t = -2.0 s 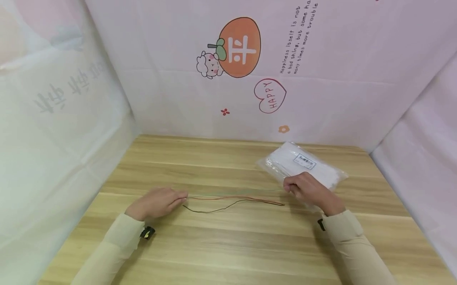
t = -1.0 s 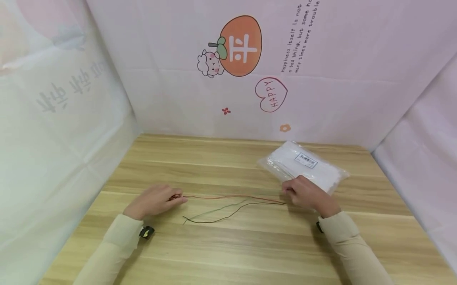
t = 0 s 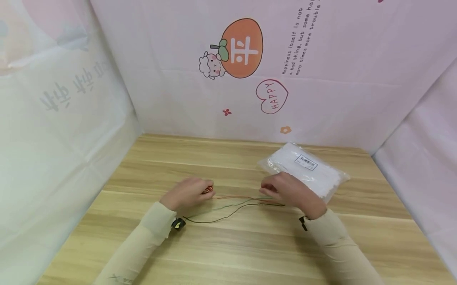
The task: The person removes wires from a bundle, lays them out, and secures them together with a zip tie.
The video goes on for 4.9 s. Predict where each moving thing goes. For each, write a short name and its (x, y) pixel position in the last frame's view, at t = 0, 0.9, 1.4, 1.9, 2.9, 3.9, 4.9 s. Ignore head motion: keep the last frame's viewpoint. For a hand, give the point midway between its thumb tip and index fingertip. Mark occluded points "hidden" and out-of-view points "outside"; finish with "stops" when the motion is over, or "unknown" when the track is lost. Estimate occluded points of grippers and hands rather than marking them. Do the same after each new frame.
bundle of colored wires: (207, 190) (229, 192) hidden hidden (201, 190) hidden (207, 194)
left hand: (214, 194) (238, 195) (231, 199) (236, 198) (210, 194) (196, 194) (215, 199)
right hand: (266, 192) (239, 191) (253, 191) (250, 194) (275, 187) (290, 189) (266, 194)

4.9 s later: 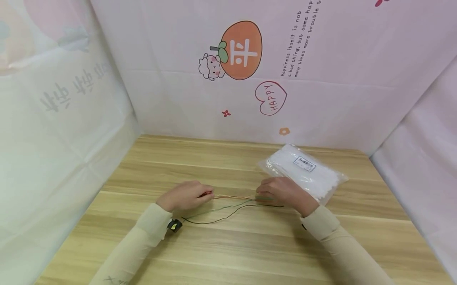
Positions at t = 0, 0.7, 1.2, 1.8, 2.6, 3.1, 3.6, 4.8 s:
bundle of colored wires: (206, 194) (221, 194) (228, 195) hidden hidden (202, 193) hidden hidden
left hand: (214, 199) (227, 200) (237, 201) (235, 202) (218, 195) (210, 197) (197, 199) (191, 203)
right hand: (264, 194) (247, 194) (237, 196) (248, 194) (268, 188) (274, 188) (281, 189) (280, 194)

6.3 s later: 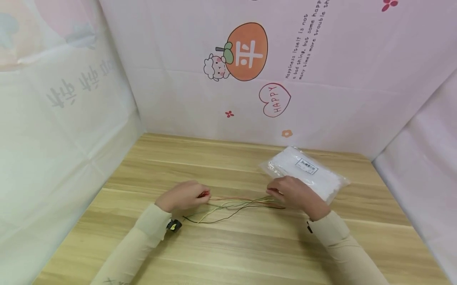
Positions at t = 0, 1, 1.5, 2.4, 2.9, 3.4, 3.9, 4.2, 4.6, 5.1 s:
brown wire: hidden hidden hidden (236, 195) (238, 189) (240, 187) (239, 189) (241, 189) stops
bundle of colored wires: (204, 194) (224, 196) (227, 195) (229, 196) (219, 191) (212, 189) (210, 190) (213, 190) stops
left hand: (209, 199) (228, 202) (232, 203) (234, 202) (228, 197) (220, 194) (219, 195) (222, 195) (221, 195) (220, 190)
right hand: (275, 195) (241, 196) (237, 196) (244, 197) (260, 188) (267, 185) (265, 189) (268, 189) (274, 189) (274, 194)

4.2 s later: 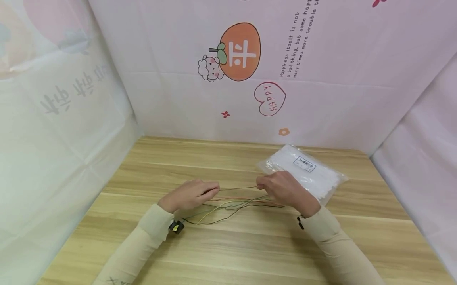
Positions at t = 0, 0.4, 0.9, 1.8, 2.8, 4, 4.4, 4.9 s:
left hand: (219, 195) (218, 195) (217, 191) (219, 190) (223, 194) (222, 185) (227, 187) (225, 189)
right hand: (264, 188) (271, 187) (271, 192) (271, 191) (271, 192) (273, 199) stops

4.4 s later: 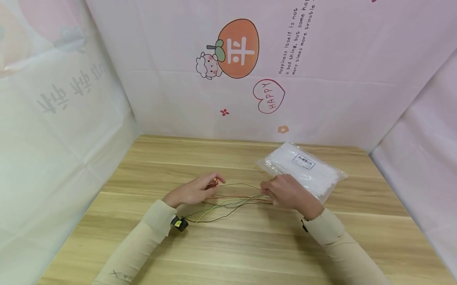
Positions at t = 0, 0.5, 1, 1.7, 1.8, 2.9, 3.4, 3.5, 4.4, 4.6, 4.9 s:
brown wire: (241, 184) (241, 188) (240, 191) (237, 193) (241, 193) (243, 180) (240, 188) (239, 190) (244, 187) stops
left hand: (226, 185) (224, 188) (221, 188) (221, 181) (224, 187) (225, 199) (222, 195) (220, 196) (225, 187) stops
right hand: (270, 194) (271, 195) (271, 198) (268, 204) (272, 200) (265, 192) (266, 193) (265, 194) (275, 190) stops

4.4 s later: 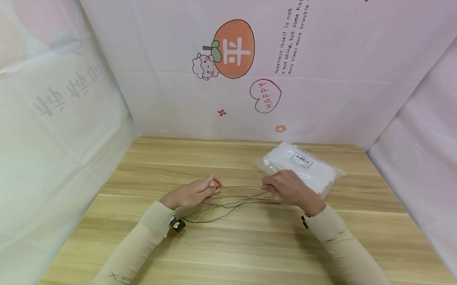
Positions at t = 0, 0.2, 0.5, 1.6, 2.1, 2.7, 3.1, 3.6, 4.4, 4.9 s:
bundle of colored wires: (216, 184) (217, 184) (218, 185) (217, 190) (218, 182) (218, 185) (221, 193) (217, 190) (218, 192) (220, 192)
left hand: (223, 187) (221, 185) (223, 187) (225, 193) (223, 184) (222, 188) (231, 195) (224, 191) (221, 192) (224, 192)

